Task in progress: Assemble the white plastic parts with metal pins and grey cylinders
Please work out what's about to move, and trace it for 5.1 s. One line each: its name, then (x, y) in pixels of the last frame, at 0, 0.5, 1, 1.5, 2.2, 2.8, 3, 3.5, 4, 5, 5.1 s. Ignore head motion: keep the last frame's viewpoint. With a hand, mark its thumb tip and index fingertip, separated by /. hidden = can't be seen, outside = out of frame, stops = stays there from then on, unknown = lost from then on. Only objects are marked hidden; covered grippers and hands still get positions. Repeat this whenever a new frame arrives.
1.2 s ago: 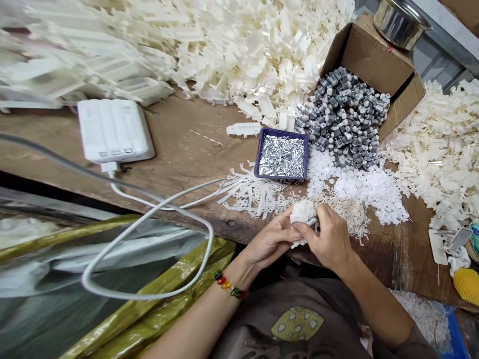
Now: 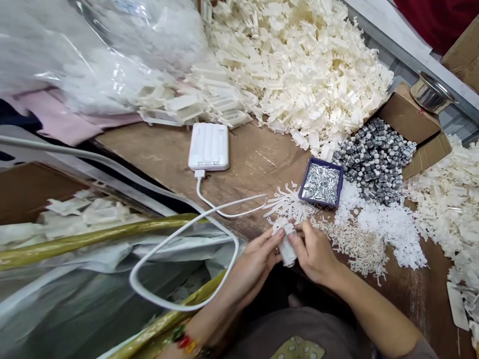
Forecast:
white plastic housing base: (285, 243) (323, 249) (333, 254) (334, 255) (335, 253) (335, 252) (335, 252) (335, 253) (334, 253) (337, 255) (341, 255)
left hand: (287, 232)/(295, 225) (331, 242)/(332, 242) (339, 249)/(339, 248) (341, 249)/(340, 246) (340, 249)/(338, 246) (340, 250)/(340, 244) (340, 250)/(339, 243) (340, 250)/(339, 243) (340, 250)/(340, 243) (342, 253)/(340, 242) (345, 255)/(343, 242)
right hand: (294, 232)/(292, 230) (325, 182)/(323, 185) (327, 184)/(324, 185) (327, 182)/(324, 184) (338, 195)/(341, 197) (344, 235)/(343, 233) (342, 236)/(340, 237) (339, 241)/(333, 242) (344, 238)/(342, 240) (361, 211)/(359, 214) (361, 209)/(359, 211)

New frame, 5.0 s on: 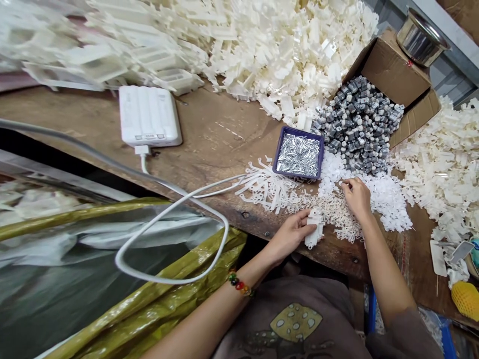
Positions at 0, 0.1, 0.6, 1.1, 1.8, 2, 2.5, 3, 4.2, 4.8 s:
white plastic housing base: (314, 228) (318, 228) (319, 228) (319, 227) (319, 226) (319, 226) (318, 227) (319, 226) (331, 229) (334, 229)
left hand: (321, 226)/(321, 216) (324, 228)/(323, 216) (325, 227)/(326, 216) (325, 227)/(325, 216) (325, 227)/(326, 216) (325, 227)/(326, 215) (325, 227)/(325, 215) (326, 227)/(326, 215) (337, 229)/(336, 216) (340, 230)/(343, 213)
right hand: (343, 185)/(341, 187) (344, 183)/(342, 185) (337, 182)/(335, 183) (337, 186)/(335, 187) (332, 208)/(333, 210) (328, 218)/(328, 219) (330, 210)/(327, 215) (332, 204)/(332, 207) (381, 208)/(374, 207) (340, 213)/(339, 211)

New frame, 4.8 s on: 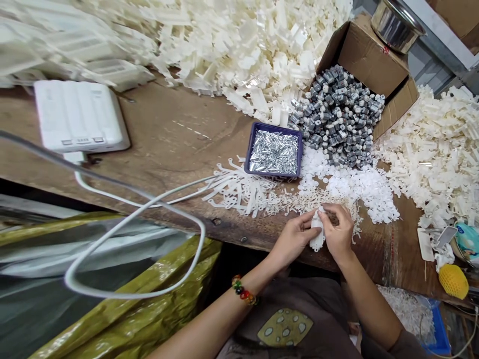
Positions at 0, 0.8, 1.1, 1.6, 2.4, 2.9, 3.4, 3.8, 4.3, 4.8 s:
white plastic housing base: (317, 229) (311, 215) (310, 200) (317, 207) (321, 223) (322, 212) (314, 212) (310, 220) (310, 225) (299, 226)
white plastic housing cover: hidden hidden hidden hidden hidden (349, 208) (320, 209) (315, 214) (314, 220) (303, 217)
small grey cylinder: hidden hidden (332, 183) (326, 206) (327, 208) (328, 210) hidden hidden hidden hidden
left hand: (324, 230)/(327, 211) (317, 218)/(318, 201) (317, 206)/(315, 187) (324, 213)/(318, 194) (334, 225)/(331, 214) (327, 215)/(327, 197) (316, 217)/(319, 196) (315, 224)/(316, 200) (314, 235)/(319, 206) (307, 237)/(313, 206)
right hand: (323, 212)/(321, 210) (338, 165)/(340, 164) (331, 183)/(329, 183) (326, 212)/(325, 208) (400, 159)/(400, 169) (363, 205)/(358, 205) (316, 217)/(314, 211) (319, 219)/(312, 219) (318, 223)/(315, 220) (305, 226)/(312, 224)

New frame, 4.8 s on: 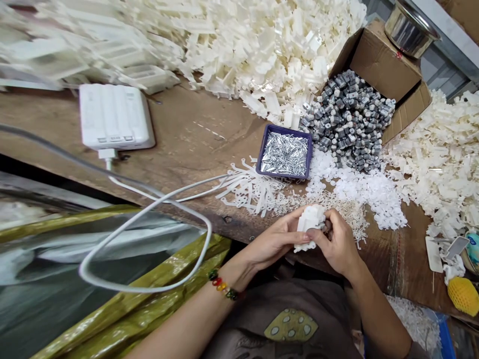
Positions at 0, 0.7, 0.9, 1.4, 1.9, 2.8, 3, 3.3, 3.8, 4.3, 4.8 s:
white plastic housing base: (308, 227) (303, 223) (309, 212) (308, 211) (301, 218) (301, 223) (304, 219) (303, 218) (304, 220) (295, 224) (299, 221)
white plastic housing cover: (311, 219) (306, 216) (314, 211) (312, 210) (301, 211) (311, 217) (322, 216) (311, 215) (309, 216) (298, 218) (302, 216)
left hand: (315, 240)/(322, 208) (307, 228)/(316, 206) (305, 207)/(311, 192) (309, 216)/(311, 195) (307, 218)/(311, 208) (310, 218)/(320, 208) (311, 222)/(314, 203) (310, 220)/(309, 197) (302, 215)/(305, 200) (301, 223)/(309, 212) (300, 234)/(303, 206)
right hand: (313, 228)/(320, 226) (320, 215)/(317, 213) (304, 227)/(316, 208) (303, 223)/(312, 210) (319, 207)/(320, 209) (320, 211)/(322, 214) (327, 209)/(327, 211) (321, 210)/(322, 213) (319, 212)/(322, 216) (310, 214)/(312, 220) (299, 224)/(304, 220)

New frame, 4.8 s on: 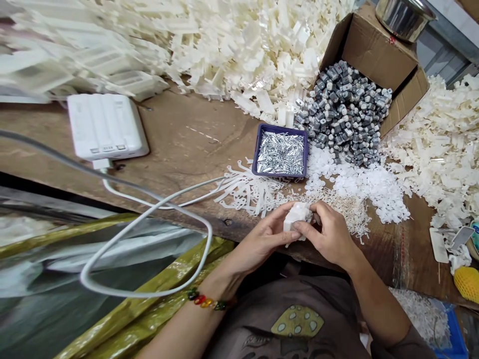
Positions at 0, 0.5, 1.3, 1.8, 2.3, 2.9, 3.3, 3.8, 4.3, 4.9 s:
white plastic housing base: (297, 220) (298, 222) (285, 231) (288, 230) (285, 224) (282, 232) (284, 234) (306, 217) (306, 223) (300, 223)
white plastic housing cover: (299, 214) (301, 217) (289, 225) (291, 224) (287, 219) (284, 227) (287, 228) (311, 211) (317, 216) (302, 216)
left hand: (299, 233)/(300, 205) (304, 236)/(305, 205) (284, 237)/(300, 213) (288, 234)/(303, 214) (285, 243)/(291, 210) (280, 248)/(289, 215) (283, 249)/(293, 215) (315, 218)/(314, 196) (303, 228)/(319, 200) (306, 228)/(310, 204)
right hand: (297, 224)/(303, 219) (301, 226)/(307, 222) (294, 216)/(300, 228) (299, 217)/(303, 227) (283, 234)/(290, 221) (291, 228)/(290, 230) (296, 226)/(294, 230) (313, 212)/(321, 211) (321, 210)/(327, 204) (310, 213)/(311, 212)

